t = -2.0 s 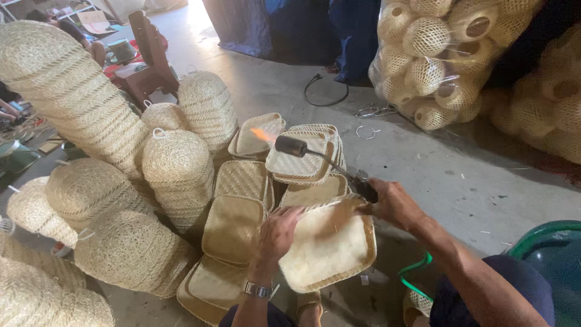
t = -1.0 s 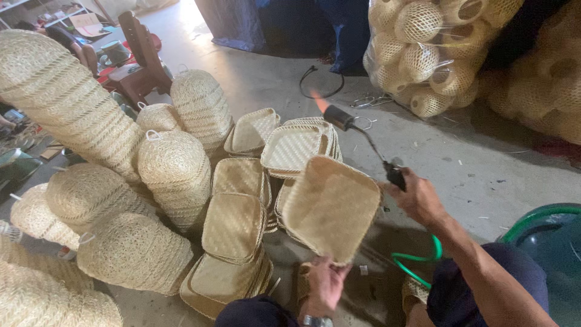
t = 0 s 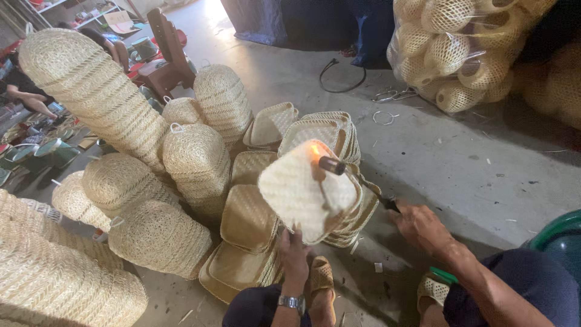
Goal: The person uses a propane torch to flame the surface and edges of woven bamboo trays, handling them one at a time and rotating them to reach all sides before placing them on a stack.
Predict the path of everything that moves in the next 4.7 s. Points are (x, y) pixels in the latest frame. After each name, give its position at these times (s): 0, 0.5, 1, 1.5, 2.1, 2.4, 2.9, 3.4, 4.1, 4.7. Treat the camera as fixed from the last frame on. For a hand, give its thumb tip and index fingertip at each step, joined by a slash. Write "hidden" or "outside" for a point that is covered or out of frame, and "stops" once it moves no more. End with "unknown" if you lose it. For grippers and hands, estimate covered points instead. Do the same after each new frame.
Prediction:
propane torch with green hose: (361, 181) (361, 202) (363, 190) (365, 170) (370, 169) (379, 143) (354, 138) (352, 171) (351, 195) (350, 192)
square woven bamboo tray: (307, 191) (270, 176) (274, 181) (284, 188) (301, 196) (318, 209) (349, 214) (349, 213) (301, 208) (284, 204)
left hand: (297, 227)/(301, 226) (262, 216)/(267, 220) (257, 214)/(261, 210) (258, 217)/(262, 216) (265, 213)/(264, 210) (272, 207)/(273, 202) (306, 193)/(301, 177) (334, 198)/(335, 200) (264, 213)/(275, 217) (242, 220)/(251, 218)
right hand: (388, 212)/(392, 214) (398, 233)/(402, 227) (401, 215)/(393, 213) (399, 193)/(394, 189) (408, 205)/(403, 206) (391, 200)/(404, 197) (371, 191)/(380, 187) (372, 230)/(373, 215) (386, 227)/(393, 246) (388, 223)/(397, 245)

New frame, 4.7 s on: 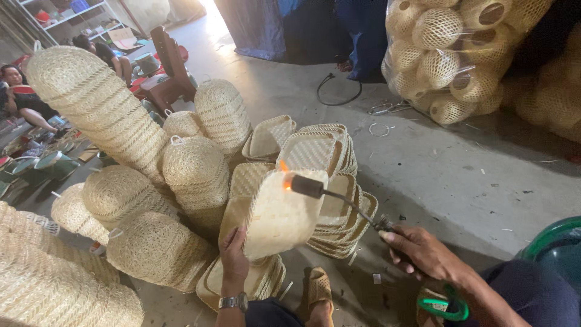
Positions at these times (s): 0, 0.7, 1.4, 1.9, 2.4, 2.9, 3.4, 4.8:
propane torch with green hose: (349, 203) (367, 194) (360, 195) (362, 206) (358, 216) (353, 214) (343, 195) (347, 216)
square woven bamboo tray: (284, 213) (275, 211) (271, 207) (257, 199) (254, 194) (260, 197) (281, 201) (256, 207)
left hand: (242, 230)/(251, 227) (230, 231)/(239, 225) (227, 234)/(234, 222) (219, 233)/(230, 218) (219, 233)/(232, 220) (221, 230)/(231, 215) (246, 227)/(256, 219) (232, 233)/(237, 221)
right hand: (387, 234)/(396, 255) (400, 221)/(411, 248) (393, 224)/(403, 247) (397, 233)/(414, 251) (398, 250)/(388, 240) (396, 232)/(400, 246) (380, 218)/(383, 228) (386, 227)/(381, 231)

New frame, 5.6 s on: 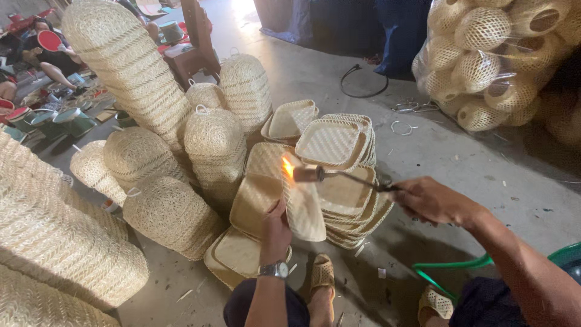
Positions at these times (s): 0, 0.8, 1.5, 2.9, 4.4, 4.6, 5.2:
propane torch with green hose: (352, 177) (358, 169) (359, 208) hidden (386, 130) (425, 135) (444, 135)
square woven bamboo tray: (304, 200) (304, 201) (279, 180) outside hidden hidden hidden
square woven bamboo tray: (345, 193) (345, 193) (345, 193) (345, 193) (345, 193) (345, 193) (366, 172)
left hand: (282, 201)/(292, 197) (275, 207)/(284, 204) (276, 194)/(281, 191) outside outside (243, 320)/(232, 313) (369, 216)/(366, 199)
right hand: (393, 195)/(384, 195) (393, 186)/(398, 202) (400, 225)/(391, 220) unknown

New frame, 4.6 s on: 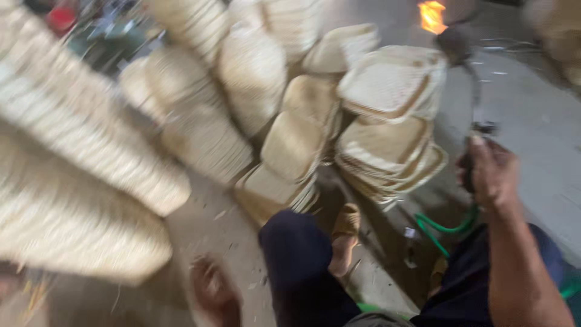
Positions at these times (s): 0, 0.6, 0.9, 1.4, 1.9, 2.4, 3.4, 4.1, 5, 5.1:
propane torch with green hose: (475, 95) (504, 97) (498, 102) (524, 111) (550, 114) (506, 111) (391, 119) (419, 154) (376, 121) (359, 124)
square woven bamboo tray: (385, 144) (377, 144) (382, 148) (416, 146) (430, 176) (379, 152) (334, 122) (324, 119) (331, 129) (332, 130)
left hand: (237, 268)/(228, 260) (390, 184)/(391, 164) (385, 183)/(387, 184) (408, 204)/(414, 198) (375, 161)/(357, 132) (319, 143)/(330, 139) (292, 133)/(291, 122) (280, 130)/(289, 129) stops
right hand: (474, 137)/(464, 152) (496, 144)/(481, 167) (491, 151)/(479, 175) (483, 161)/(495, 176) (503, 179)/(514, 181) (490, 167)/(480, 183) (414, 165)/(418, 180) (437, 190)/(445, 212) (393, 168)/(396, 186) (386, 171)/(388, 181)

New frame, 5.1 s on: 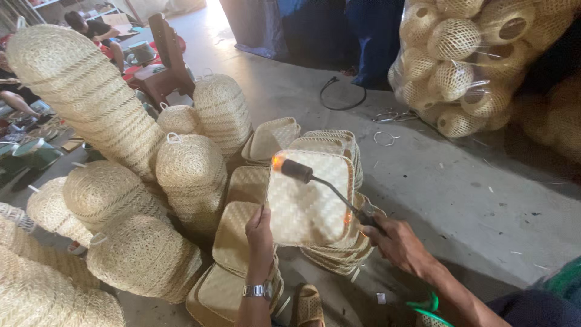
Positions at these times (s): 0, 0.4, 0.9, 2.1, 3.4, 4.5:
propane torch with green hose: (333, 190) (411, 171) (419, 158) (338, 235) (371, 213) (364, 195)
square woven bamboo tray: (310, 198) (315, 182) (344, 211) (281, 188) (282, 199) (304, 209)
left hand: (265, 208)/(271, 203) (275, 217)/(284, 211) (273, 212)/(272, 205) (246, 209)/(249, 202) (245, 210)/(249, 203) (263, 212)/(266, 207)
right hand: (368, 228)/(371, 236) (385, 216)/(390, 221) (398, 207)/(405, 207) (372, 274)/(372, 269) (400, 243)/(404, 243) (389, 227)/(387, 226)

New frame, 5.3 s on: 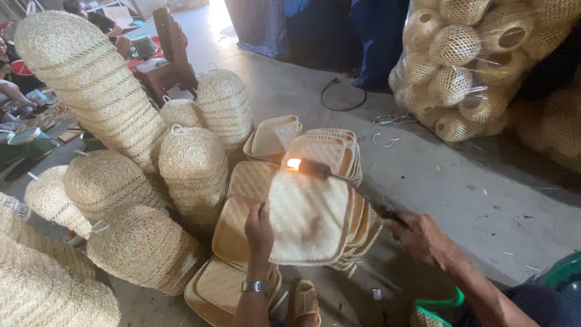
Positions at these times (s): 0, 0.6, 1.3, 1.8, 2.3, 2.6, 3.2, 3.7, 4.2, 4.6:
propane torch with green hose: (354, 188) (353, 176) (363, 190) (375, 201) (373, 202) (349, 211) (333, 241) (360, 218) (377, 211) (382, 197)
square woven bamboo tray: (309, 217) (344, 244) (317, 218) (293, 211) (289, 209) (289, 207) (253, 183) (245, 186) (263, 191) (269, 194)
left hand: (264, 205)/(265, 202) (300, 210)/(299, 198) (294, 212)/(298, 206) (269, 213)/(270, 205) (261, 207)/(263, 210) (252, 211)/(257, 207) (219, 213)/(228, 207) (211, 222)/(211, 212) (216, 214)/(226, 208) (219, 213)/(230, 210)
right hand: (386, 222)/(392, 228) (368, 231)/(373, 215) (387, 234)/(388, 245) (400, 231)/(403, 252) (400, 236)/(405, 259) (385, 246)/(382, 256) (370, 268)/(370, 276) (394, 246)/(401, 260) (413, 235)/(420, 251) (416, 219)/(417, 230)

